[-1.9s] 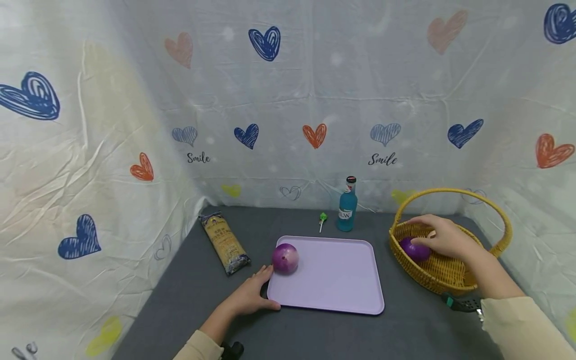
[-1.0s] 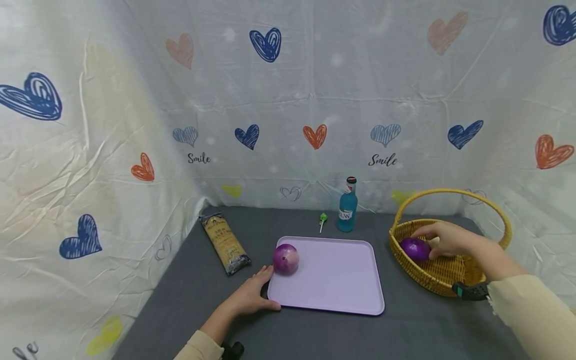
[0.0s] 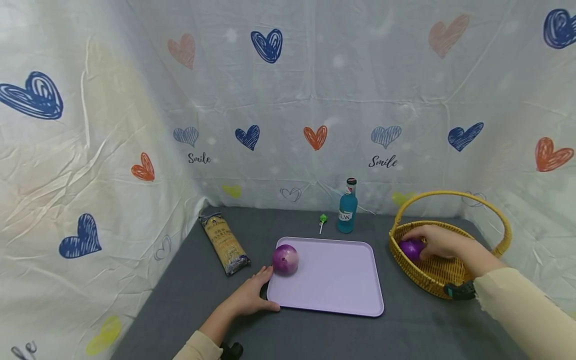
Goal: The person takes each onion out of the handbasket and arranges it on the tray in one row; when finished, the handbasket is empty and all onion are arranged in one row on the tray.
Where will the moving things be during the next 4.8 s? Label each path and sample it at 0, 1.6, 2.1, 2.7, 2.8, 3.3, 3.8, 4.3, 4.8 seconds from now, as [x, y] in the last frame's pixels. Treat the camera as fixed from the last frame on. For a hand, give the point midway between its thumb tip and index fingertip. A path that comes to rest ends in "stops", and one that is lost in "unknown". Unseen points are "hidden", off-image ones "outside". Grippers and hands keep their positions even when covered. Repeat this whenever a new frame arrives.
dark purple onion: [414, 250] [419, 244] [418, 241] [411, 242] [411, 242] [400, 241] [395, 241] [388, 241] [382, 241]
right hand: [410, 252] [416, 245] [417, 242] [410, 242] [409, 242] [399, 243] [393, 243] [386, 243] [381, 244]

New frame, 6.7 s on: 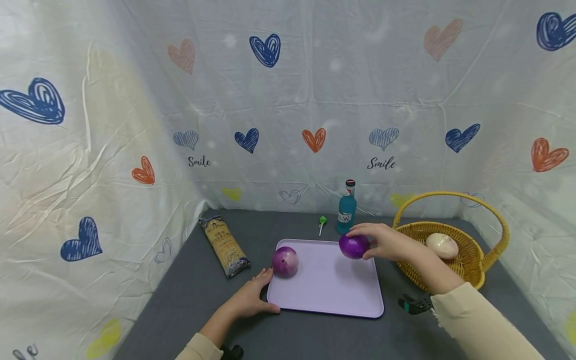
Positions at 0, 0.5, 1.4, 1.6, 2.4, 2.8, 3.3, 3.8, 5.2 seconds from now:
dark purple onion: [355, 245] [347, 246] [330, 253] [328, 255] [322, 264] [323, 264] [322, 266] stops
right hand: [354, 249] [345, 250] [330, 255] [328, 257] [321, 266] [321, 266] [320, 267] [319, 268] [346, 251]

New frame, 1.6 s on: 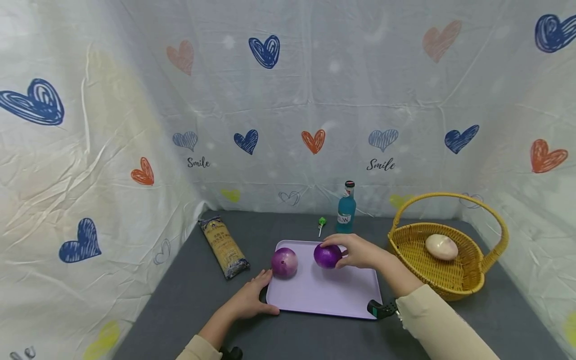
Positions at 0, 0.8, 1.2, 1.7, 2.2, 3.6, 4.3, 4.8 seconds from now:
dark purple onion: [328, 256] [322, 265] [322, 265] [321, 267] stops
right hand: [327, 258] [320, 267] [320, 267] [319, 268] [318, 269] [346, 252] [364, 249] [380, 248]

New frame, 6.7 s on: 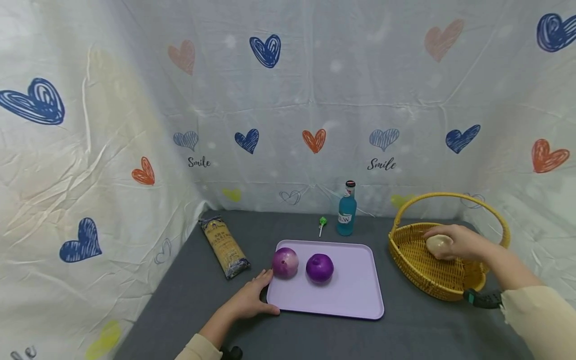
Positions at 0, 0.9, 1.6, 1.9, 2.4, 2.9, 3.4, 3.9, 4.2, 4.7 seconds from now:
white onion: [441, 246] [440, 247] [439, 248] [438, 246] [437, 244] [433, 243] [427, 240] [421, 240] [416, 239] [406, 242]
right hand: [427, 247] [434, 250] [434, 251] [432, 249] [430, 248] [426, 247] [420, 245] [414, 246] [409, 244] [399, 247]

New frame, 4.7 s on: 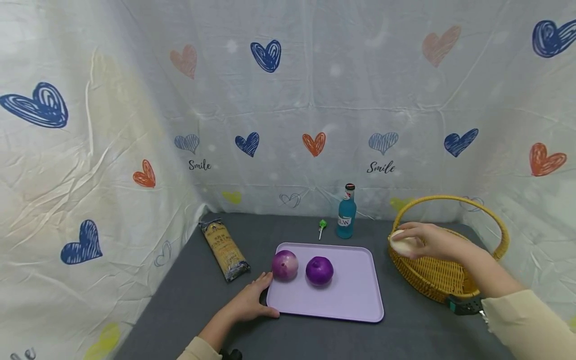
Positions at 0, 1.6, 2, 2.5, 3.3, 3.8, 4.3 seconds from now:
white onion: [405, 244] [377, 253] [370, 257] [364, 262] [359, 273] stops
right hand: [399, 250] [370, 259] [365, 262] [358, 269] [353, 278] stops

